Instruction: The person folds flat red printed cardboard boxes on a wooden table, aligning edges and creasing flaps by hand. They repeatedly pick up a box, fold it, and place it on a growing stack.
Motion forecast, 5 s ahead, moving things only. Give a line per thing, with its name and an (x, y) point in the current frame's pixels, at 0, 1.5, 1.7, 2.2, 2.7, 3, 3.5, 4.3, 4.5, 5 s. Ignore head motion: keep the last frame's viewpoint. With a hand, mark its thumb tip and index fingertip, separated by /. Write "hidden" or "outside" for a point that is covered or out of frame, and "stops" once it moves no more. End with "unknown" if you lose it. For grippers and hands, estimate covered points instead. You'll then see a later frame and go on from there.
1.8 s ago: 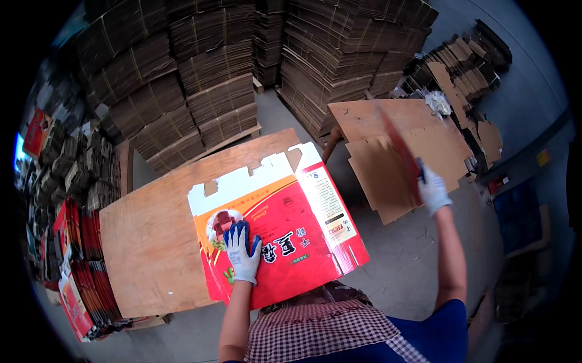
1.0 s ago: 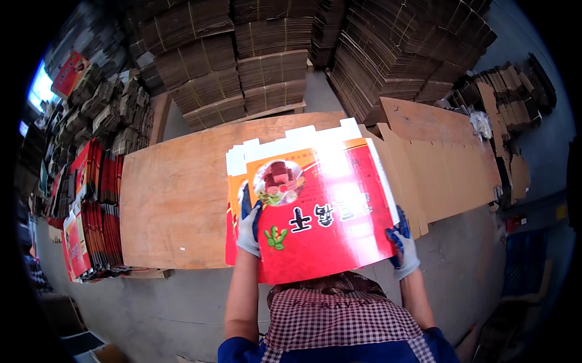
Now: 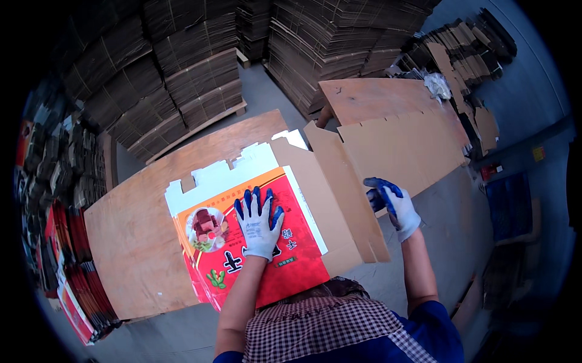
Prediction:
red printed cardboard box: (405, 150) (405, 150) (405, 150) (412, 151) (456, 124) (339, 162) (266, 231) (266, 220) stops
left hand: (279, 213)/(269, 194) (276, 213)/(269, 194) (272, 215)/(261, 192) (255, 217)/(247, 195) (238, 236)/(227, 219) (214, 241)/(216, 218) (195, 239)/(177, 227) (290, 208)/(278, 187) unknown
right hand: (374, 189)/(367, 182) (311, 231)/(309, 209) (354, 220)/(367, 201) (373, 191)/(380, 176) (550, 148)/(543, 123) (486, 160)/(470, 126) (324, 240)/(331, 217) (338, 180)/(336, 162) (302, 167)/(300, 143) (291, 158)/(293, 139)

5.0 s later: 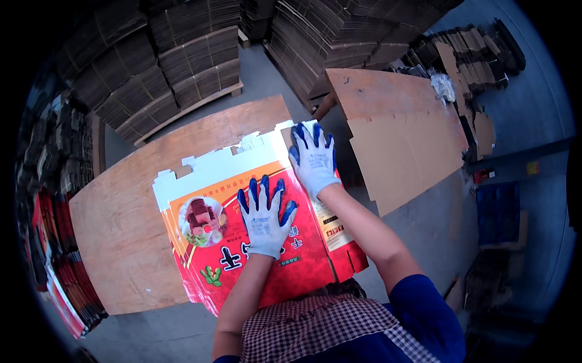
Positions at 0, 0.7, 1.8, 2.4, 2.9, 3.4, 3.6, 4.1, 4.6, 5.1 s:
red printed cardboard box: (405, 156) (405, 156) (501, 145) (264, 224) (276, 215) (265, 219) stops
left hand: (290, 208)/(278, 184) (271, 208)/(259, 184) (236, 236)/(229, 218) (173, 245)/(163, 229) (285, 199)/(268, 176) (286, 200)/(269, 179) (285, 201)/(269, 180) (284, 200)/(270, 181) (272, 200)/(260, 178) (255, 202)/(246, 184)
right hand: (292, 152)/(295, 131) (357, 217)/(374, 197) unknown

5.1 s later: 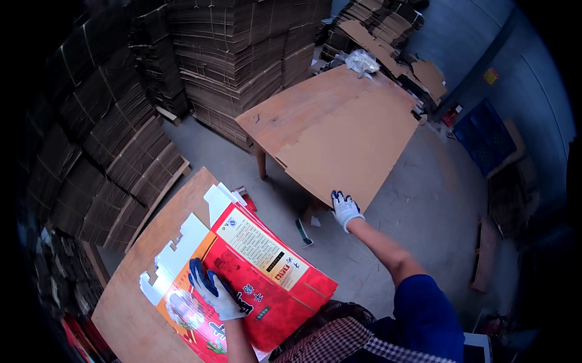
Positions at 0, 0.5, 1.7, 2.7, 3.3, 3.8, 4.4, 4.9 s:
red printed cardboard box: (353, 150) (388, 114) (233, 289) (230, 285) (228, 300) (222, 268) (235, 277) (235, 277)
red printed cardboard box: hidden hidden (343, 170) (343, 170) (343, 170) (343, 170) (343, 170) (355, 164)
left hand: (212, 274)/(199, 262) (207, 296)/(198, 284) (240, 266)/(218, 251) (243, 268)/(220, 252) (228, 255)/(214, 247) (224, 213)/(204, 213) (210, 256)/(195, 252) (217, 296)/(200, 286)
right hand: (335, 209)/(336, 190) (502, 92)/(475, 70) (314, 227)/(311, 211) (238, 215)/(228, 200) (243, 211)/(232, 191) (233, 186)/(226, 166) (318, 199)/(332, 175) (331, 214)/(330, 196)

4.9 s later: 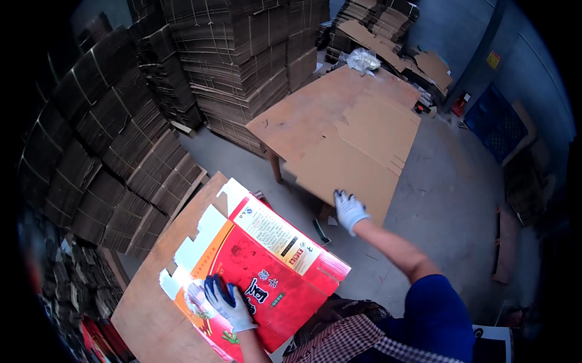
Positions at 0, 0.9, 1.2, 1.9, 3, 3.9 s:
red printed cardboard box: (356, 154) (222, 298) (227, 290) (237, 260) (211, 278) (218, 291)
left hand: (231, 287)/(216, 277) (196, 299)/(190, 285) (202, 299)/(182, 290) (247, 269)/(230, 253) (254, 266)/(232, 250) (183, 298)/(178, 293)
right hand: (341, 207)/(339, 190) (283, 231)/(280, 196) (280, 266)/(278, 240) (337, 197)/(327, 201) (239, 215)/(231, 200) (322, 200)/(323, 192)

